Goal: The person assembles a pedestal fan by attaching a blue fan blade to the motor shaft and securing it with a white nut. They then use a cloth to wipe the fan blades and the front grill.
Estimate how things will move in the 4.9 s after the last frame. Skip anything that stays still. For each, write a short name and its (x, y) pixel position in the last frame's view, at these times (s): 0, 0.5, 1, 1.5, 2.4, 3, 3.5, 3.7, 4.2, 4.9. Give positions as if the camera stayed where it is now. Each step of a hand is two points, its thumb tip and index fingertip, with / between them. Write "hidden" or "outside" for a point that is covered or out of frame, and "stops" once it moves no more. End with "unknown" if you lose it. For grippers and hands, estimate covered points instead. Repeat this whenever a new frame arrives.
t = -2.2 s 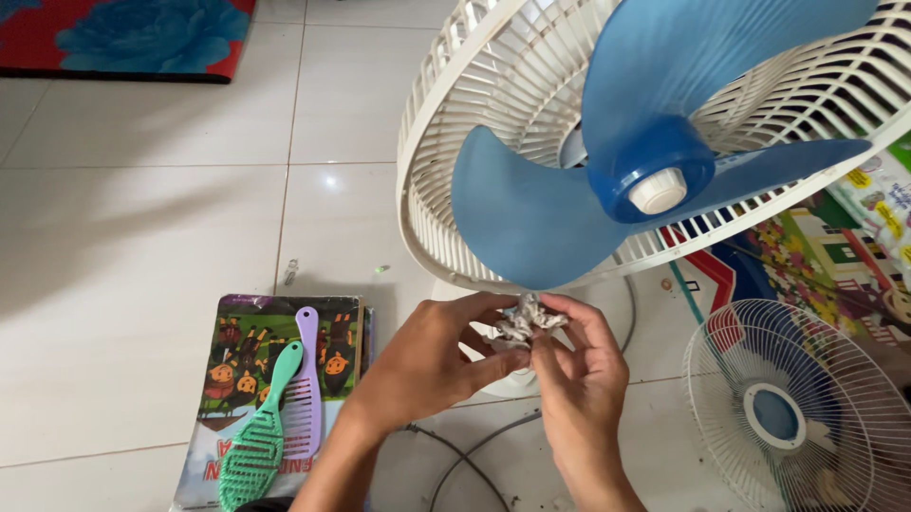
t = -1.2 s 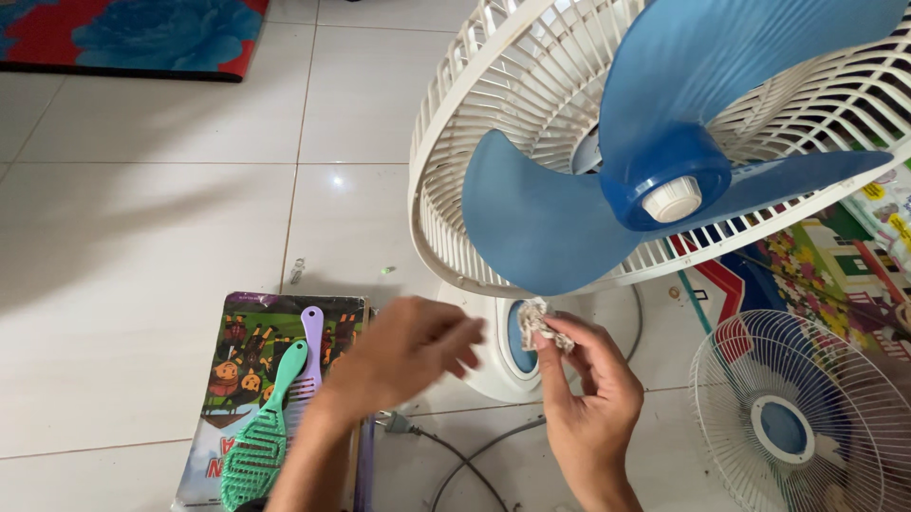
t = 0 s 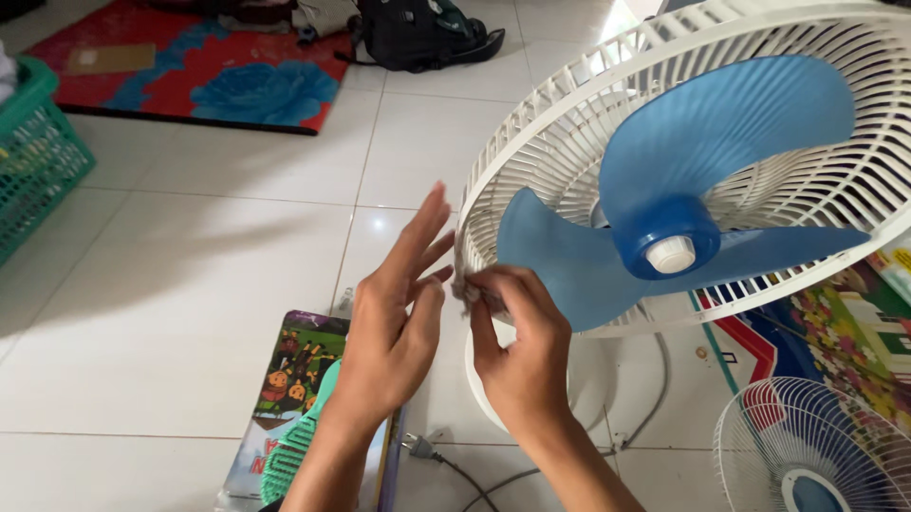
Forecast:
crumpled white cleaning wipe: (467, 292) (504, 215) (540, 189) (564, 180) (659, 124) (717, 117) (843, 123) (893, 122) (882, 98) outside
white pedestal fan with blue blades: (665, 236) (665, 236) (669, 245) (674, 252) (667, 244) (678, 269) (674, 262) (670, 259) (667, 261) (679, 268)
left hand: (426, 289)/(432, 190) (474, 251)/(490, 159) (489, 224)/(484, 184) (509, 200)/(471, 221) (541, 167)/(541, 149) (704, 130)/outside (757, 105)/(723, 72) (790, 90)/(728, 60) (808, 127)/(767, 55) outside/(860, 49)
right hand: (478, 296)/(474, 275) (503, 214)/(511, 192) (534, 191)/(556, 166) (570, 182)/(596, 175) (654, 128)/(706, 120) (719, 115)/(792, 117) (858, 114)/outside outside (894, 103)/outside outside

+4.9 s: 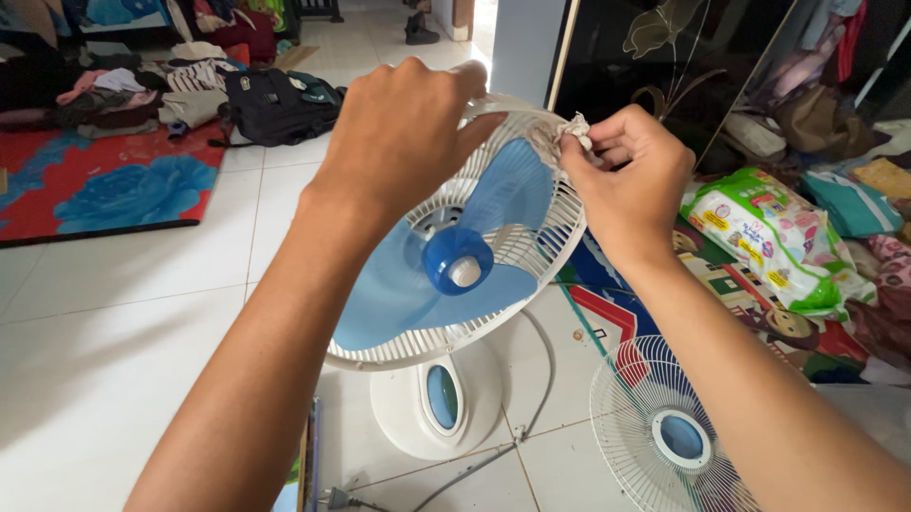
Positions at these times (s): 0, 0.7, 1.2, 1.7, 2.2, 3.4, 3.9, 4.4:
crumpled white cleaning wipe: (569, 138) (588, 208) (581, 205) (570, 221) (548, 285) (516, 304) (486, 318) (465, 340)
white pedestal fan with blue blades: (457, 259) (452, 254) (451, 252) (451, 252) (462, 249) (472, 250) stops
left hand: (501, 116)/(464, 93) (479, 114)/(463, 93) (566, 250)/(552, 235) (562, 338)/(549, 331) (444, 334)/(465, 328) (425, 337)/(444, 327) (425, 340)/(446, 329) (421, 341)/(441, 334)
right hand: (566, 132)/(585, 141) (590, 200)/(612, 199) (584, 201)/(597, 205) (578, 217)/(594, 217) (554, 282)/(569, 281) (519, 306)/(517, 293) (496, 324)/(491, 309) (472, 343)/(469, 328)

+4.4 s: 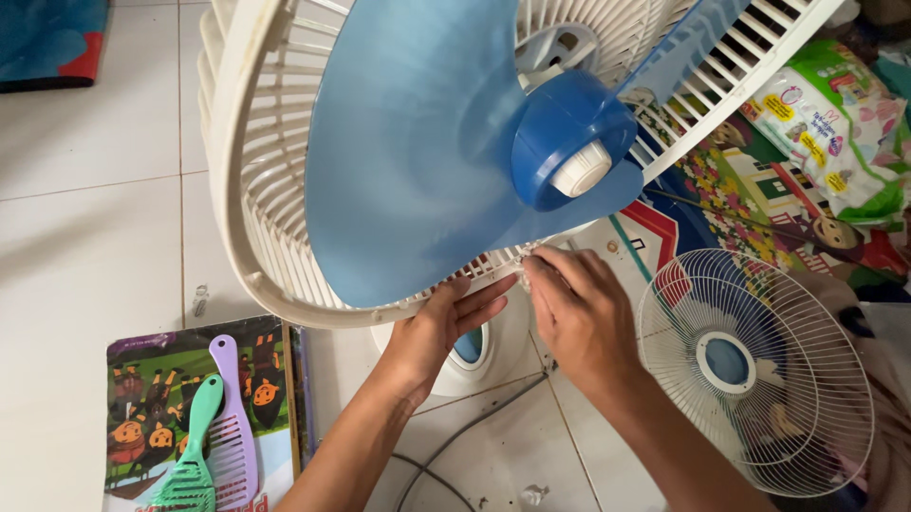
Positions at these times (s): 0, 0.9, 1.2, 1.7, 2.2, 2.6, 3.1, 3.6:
crumpled white cleaning wipe: (525, 276) (546, 264) (565, 251) (503, 286) (505, 286) (484, 296) (432, 318) (438, 315)
left hand: (459, 278)/(482, 265) (460, 272)/(487, 259) (458, 272)/(486, 256) (459, 270)/(478, 257) (458, 267)/(482, 262) (459, 275)/(471, 264) (372, 272)/(396, 253) (371, 295)/(405, 266)
right hand: (535, 280)/(531, 259) (557, 266)/(554, 251) (573, 247)/(571, 230) (514, 288)/(515, 270) (507, 286)/(511, 262) (492, 296)/(497, 271) (443, 314)/(446, 289) (451, 317)/(448, 291)

